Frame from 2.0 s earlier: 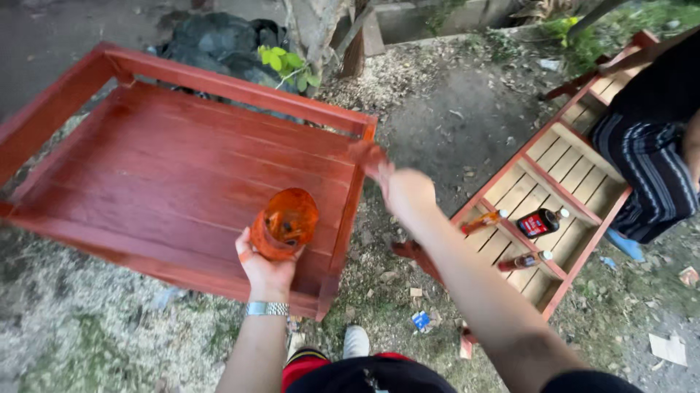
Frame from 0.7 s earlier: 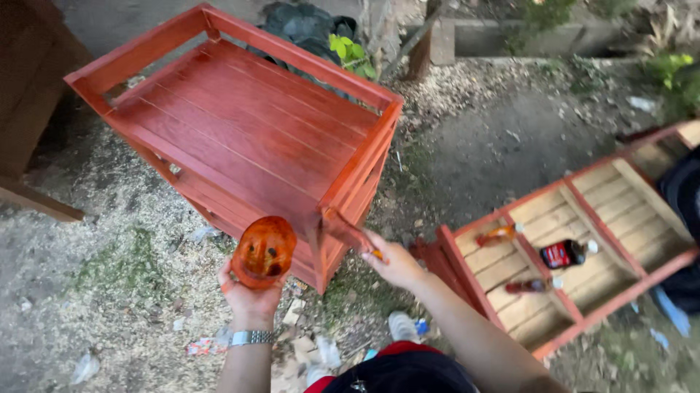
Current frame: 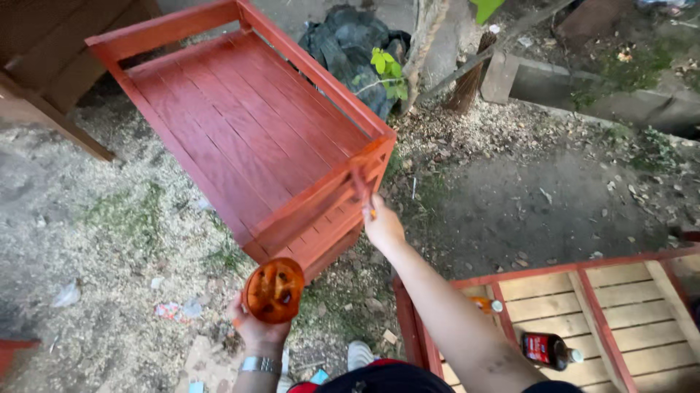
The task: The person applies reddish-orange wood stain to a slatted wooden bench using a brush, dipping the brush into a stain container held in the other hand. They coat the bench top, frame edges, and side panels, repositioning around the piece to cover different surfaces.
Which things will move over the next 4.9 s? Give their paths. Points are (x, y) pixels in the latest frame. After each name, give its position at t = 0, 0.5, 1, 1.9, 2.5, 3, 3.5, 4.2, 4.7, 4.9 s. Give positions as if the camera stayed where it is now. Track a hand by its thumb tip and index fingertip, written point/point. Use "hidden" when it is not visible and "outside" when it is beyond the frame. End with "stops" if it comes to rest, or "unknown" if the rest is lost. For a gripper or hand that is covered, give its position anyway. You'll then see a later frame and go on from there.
orange-stained plastic container: (273, 290) (287, 278) (281, 276) (285, 277) (264, 251) (284, 234) (291, 227) (288, 228) (295, 226) (293, 221)
paintbrush with yellow-black handle: (365, 194) (369, 196) (398, 176) (358, 211) (351, 286) (347, 284) stops
left hand: (237, 293)/(256, 270) (250, 281)/(271, 258) (244, 279)/(267, 256) (243, 282)/(262, 255) (222, 248)/(226, 210) (256, 228)/(253, 193) (270, 222)/(272, 183) (265, 226)/(266, 183) (278, 224)/(278, 181) (272, 216)/(270, 179)
right hand: (372, 204)/(376, 199) (376, 205)/(379, 201) (388, 191)/(391, 189) (361, 228)/(360, 217) (368, 296)/(364, 296) (364, 293)/(361, 295) (361, 292)/(361, 293) (364, 285)/(358, 283) (362, 288)/(358, 287) (362, 290)/(359, 289)

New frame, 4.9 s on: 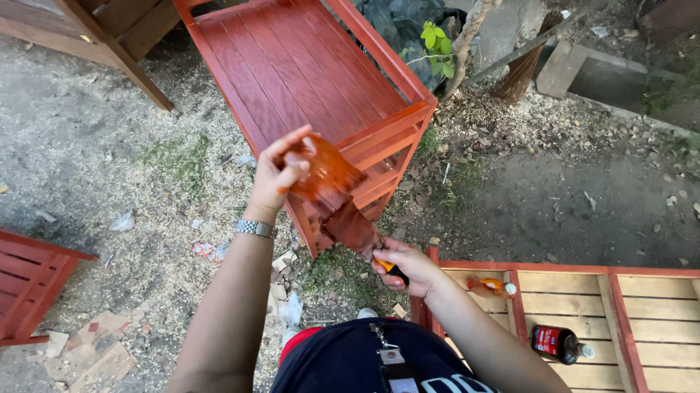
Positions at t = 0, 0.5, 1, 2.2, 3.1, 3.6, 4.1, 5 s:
orange-stained plastic container: (323, 174) (278, 203) (330, 215) (341, 213) (340, 209) (333, 212) (311, 217) (276, 232)
paintbrush with yellow-black handle: (364, 240) (409, 192) (395, 168) (417, 158) (438, 123) (441, 131) (376, 192) (397, 159)
left hand: (304, 165)/(307, 131) (245, 206)/(266, 188) (300, 211)/(320, 204) (311, 205)/(330, 200) (311, 201)/(331, 194) (303, 206)/(324, 199) (278, 218)/(299, 204) (243, 238)/(261, 220)
right hand: (378, 251)/(375, 251) (410, 205)/(409, 201) (396, 184)/(398, 174) (415, 171)/(418, 165) (434, 141)/(435, 134) (443, 149)/(441, 140) (377, 200)/(382, 184) (401, 179)/(401, 173)

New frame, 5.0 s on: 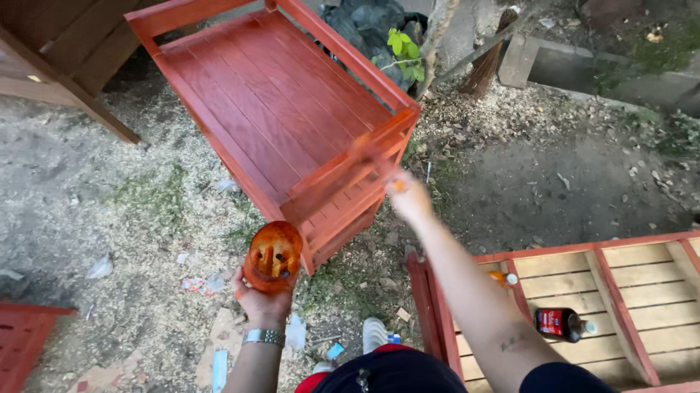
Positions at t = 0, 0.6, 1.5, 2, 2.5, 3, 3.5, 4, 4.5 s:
orange-stained plastic container: (272, 257) (262, 252) (256, 257) (257, 257) (263, 258) (264, 249) (254, 270) (244, 274) (251, 280)
paintbrush with yellow-black handle: (383, 166) (349, 214) (335, 208) (320, 221) (365, 189) (315, 221) (380, 168) (344, 199) (299, 245)
left hand: (240, 268)/(255, 246) (227, 264)/(247, 242) (222, 267)/(242, 245) (222, 273)/(239, 247) (226, 267)/(244, 242) (234, 234)/(267, 216) (219, 256)/(256, 231) (206, 266)/(245, 238) (213, 277)/(240, 255)
right hand: (389, 185)/(388, 179) (358, 221)/(359, 215) (352, 217)/(339, 201) (331, 230)/(337, 211) (372, 199)/(371, 176) (331, 238)/(330, 211) (379, 189)/(388, 168) (356, 213)/(353, 191) (314, 260)/(316, 234)

